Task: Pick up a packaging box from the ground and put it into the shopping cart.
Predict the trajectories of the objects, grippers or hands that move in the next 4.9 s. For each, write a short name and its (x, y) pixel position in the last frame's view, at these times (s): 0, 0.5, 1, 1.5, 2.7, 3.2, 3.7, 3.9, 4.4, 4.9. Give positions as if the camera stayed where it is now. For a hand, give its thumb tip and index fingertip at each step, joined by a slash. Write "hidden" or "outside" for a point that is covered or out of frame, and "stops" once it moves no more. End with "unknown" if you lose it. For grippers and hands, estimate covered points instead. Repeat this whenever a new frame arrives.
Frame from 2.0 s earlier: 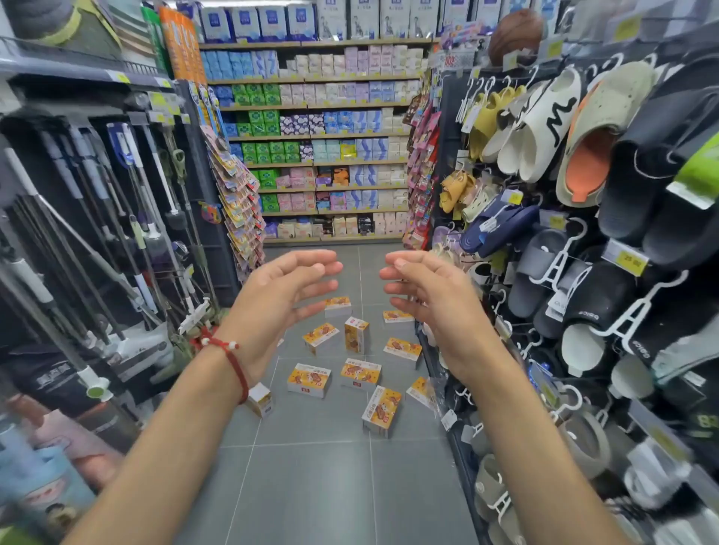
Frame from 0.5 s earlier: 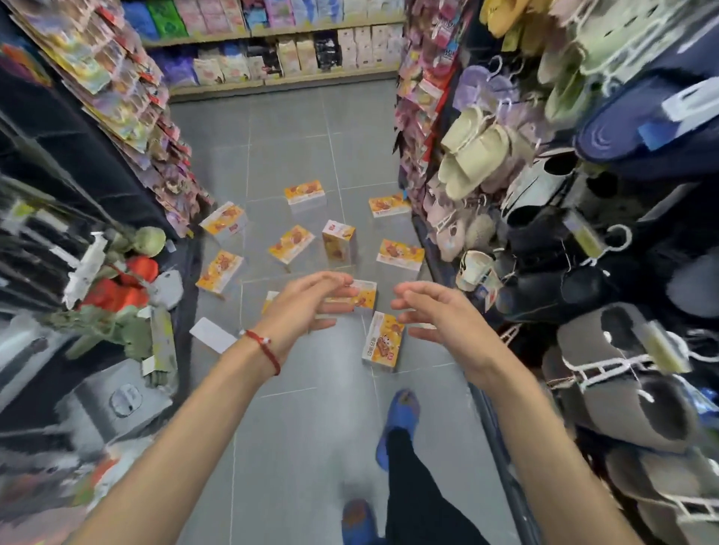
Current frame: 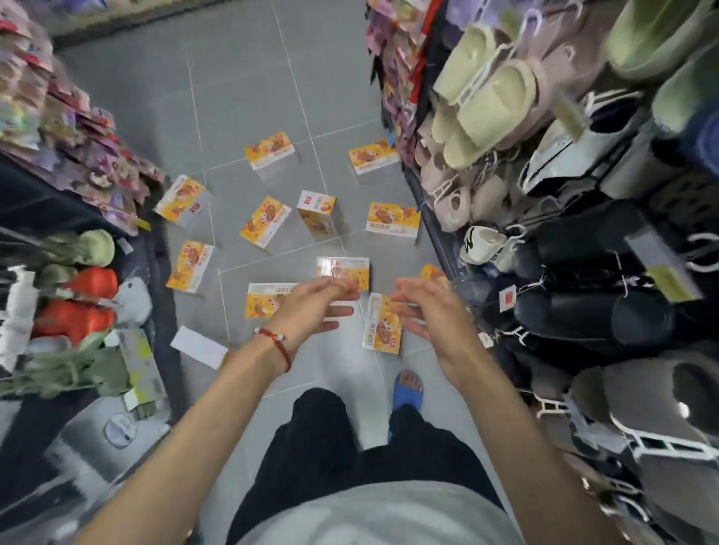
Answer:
yellow and white snack box: (383, 324) (383, 324) (383, 324) (383, 324) (368, 348) (378, 380) (361, 473) outside outside outside
left hand: (346, 283)/(360, 284) (345, 255)/(352, 260) (347, 298)/(353, 302) (373, 305)/(374, 302) (382, 314)/(371, 306) (384, 338)/(403, 329) (387, 441)/(422, 416) (386, 540)/(430, 516) outside outside
right hand: (400, 287)/(392, 286) (395, 281)/(395, 275) (377, 343)/(376, 338) (382, 341)/(378, 343) (387, 370)/(389, 382) (379, 419)/(402, 427) (348, 532)/outside outside outside outside

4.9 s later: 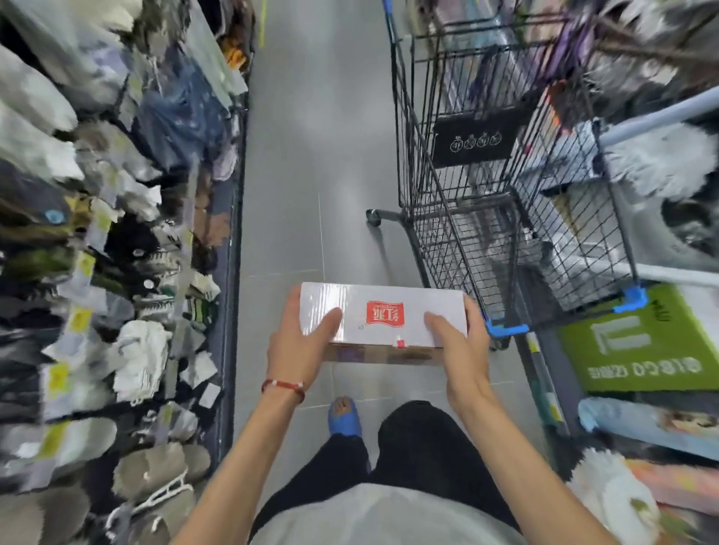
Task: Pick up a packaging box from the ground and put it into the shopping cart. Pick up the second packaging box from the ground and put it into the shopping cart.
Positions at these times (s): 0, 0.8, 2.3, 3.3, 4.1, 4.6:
yellow and white snack box: (383, 321) (488, 141) (436, 220) (424, 206) (428, 199) (428, 199)
left hand: (336, 311)/(319, 291) (468, 101)/(461, 80) (436, 192)/(443, 185) (427, 174)/(435, 176) (441, 200)/(450, 209) (424, 335)/(430, 349)
right hand: (427, 317)/(444, 291) (520, 161)/(541, 159) (446, 231)/(463, 239) (444, 211)/(451, 227) (419, 246)/(433, 244) (376, 365)/(388, 370)

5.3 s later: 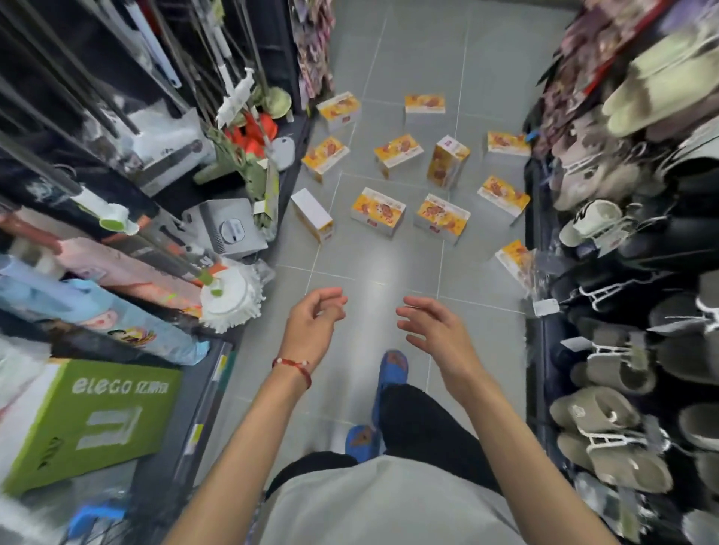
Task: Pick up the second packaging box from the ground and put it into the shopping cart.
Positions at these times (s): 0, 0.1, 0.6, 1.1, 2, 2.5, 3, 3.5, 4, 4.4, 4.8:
yellow and white snack box: (312, 214) (312, 214) (312, 214) (312, 214) (312, 214) (312, 213) (319, 210) (325, 173) (335, 151) (336, 131) (311, 157)
left hand: (339, 313)/(344, 293) (336, 284)/(340, 266) (326, 145)/(330, 135) (311, 115)/(315, 110) (314, 179)/(310, 184) (313, 190)/(306, 200) (306, 195)/(308, 196) (312, 154)/(303, 171) (315, 132)/(299, 152) (303, 113)/(291, 131) (266, 152)/(251, 162)
right hand: (406, 314)/(401, 303) (399, 276)/(394, 269) (377, 138)/(373, 137) (348, 117)/(349, 120) (337, 199)/(334, 199) (330, 221)/(325, 228) (336, 214)/(335, 220) (337, 176)/(361, 182) (352, 146)/(361, 140) (349, 107)/(361, 117) (323, 132)/(334, 127)

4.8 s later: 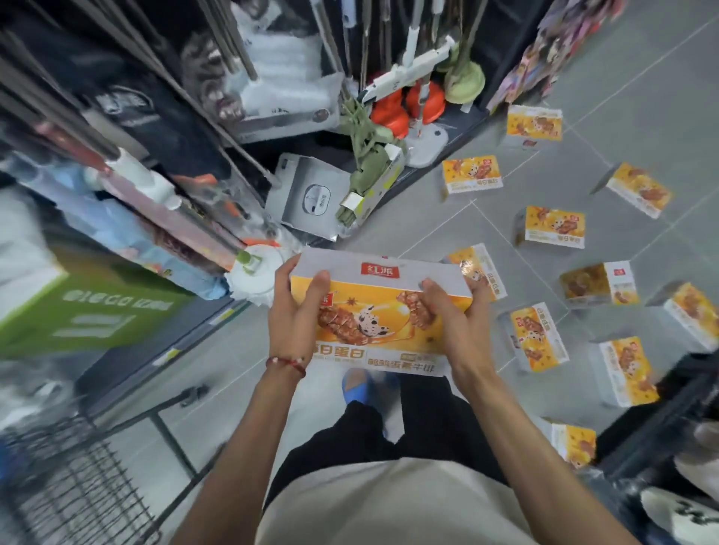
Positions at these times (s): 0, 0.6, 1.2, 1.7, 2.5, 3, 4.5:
yellow and white snack box: (379, 312) (313, 511) outside outside outside outside outside
left hand: (325, 270)/(307, 256) outside/(203, 509) outside outside outside outside outside
right hand: (423, 285)/(447, 277) (356, 444)/(370, 396) outside outside outside outside outside

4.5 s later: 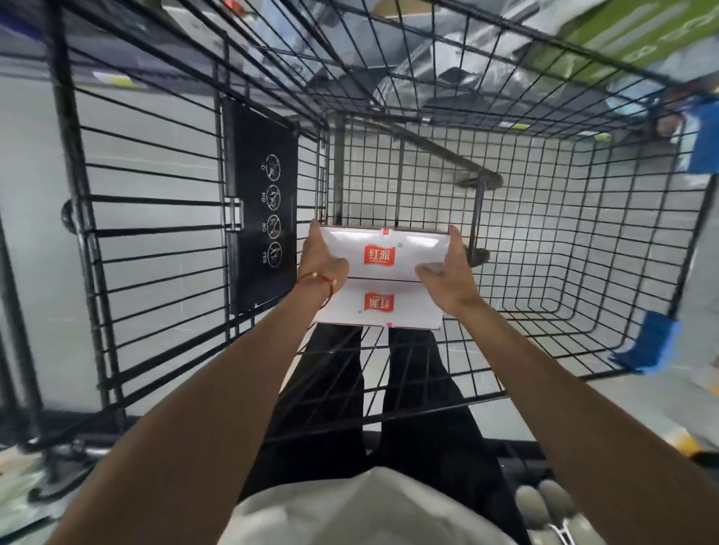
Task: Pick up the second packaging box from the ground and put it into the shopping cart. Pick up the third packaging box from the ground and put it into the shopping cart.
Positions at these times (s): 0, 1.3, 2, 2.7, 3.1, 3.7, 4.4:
yellow and white snack box: (382, 254) (591, 500) hidden hidden hidden hidden hidden
left hand: (334, 268)/(314, 219) (694, 514)/(716, 495) outside outside outside outside outside
right hand: (416, 272)/(452, 229) outside outside outside outside outside outside

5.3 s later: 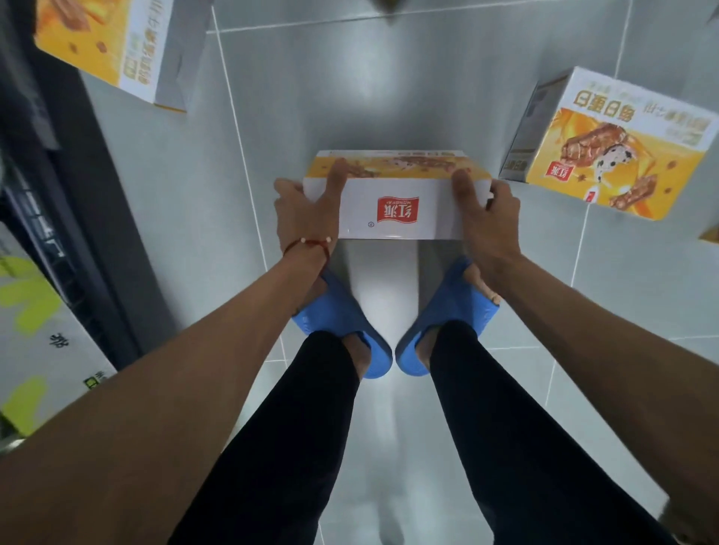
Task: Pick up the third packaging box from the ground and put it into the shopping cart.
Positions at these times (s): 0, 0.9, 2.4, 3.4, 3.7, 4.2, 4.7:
yellow and white snack box: (398, 197) (391, 375) hidden hidden outside outside outside
left hand: (342, 159)/(309, 187) (105, 509)/(147, 408) unknown
right hand: (449, 166)/(459, 187) (658, 400)/(636, 252) unknown

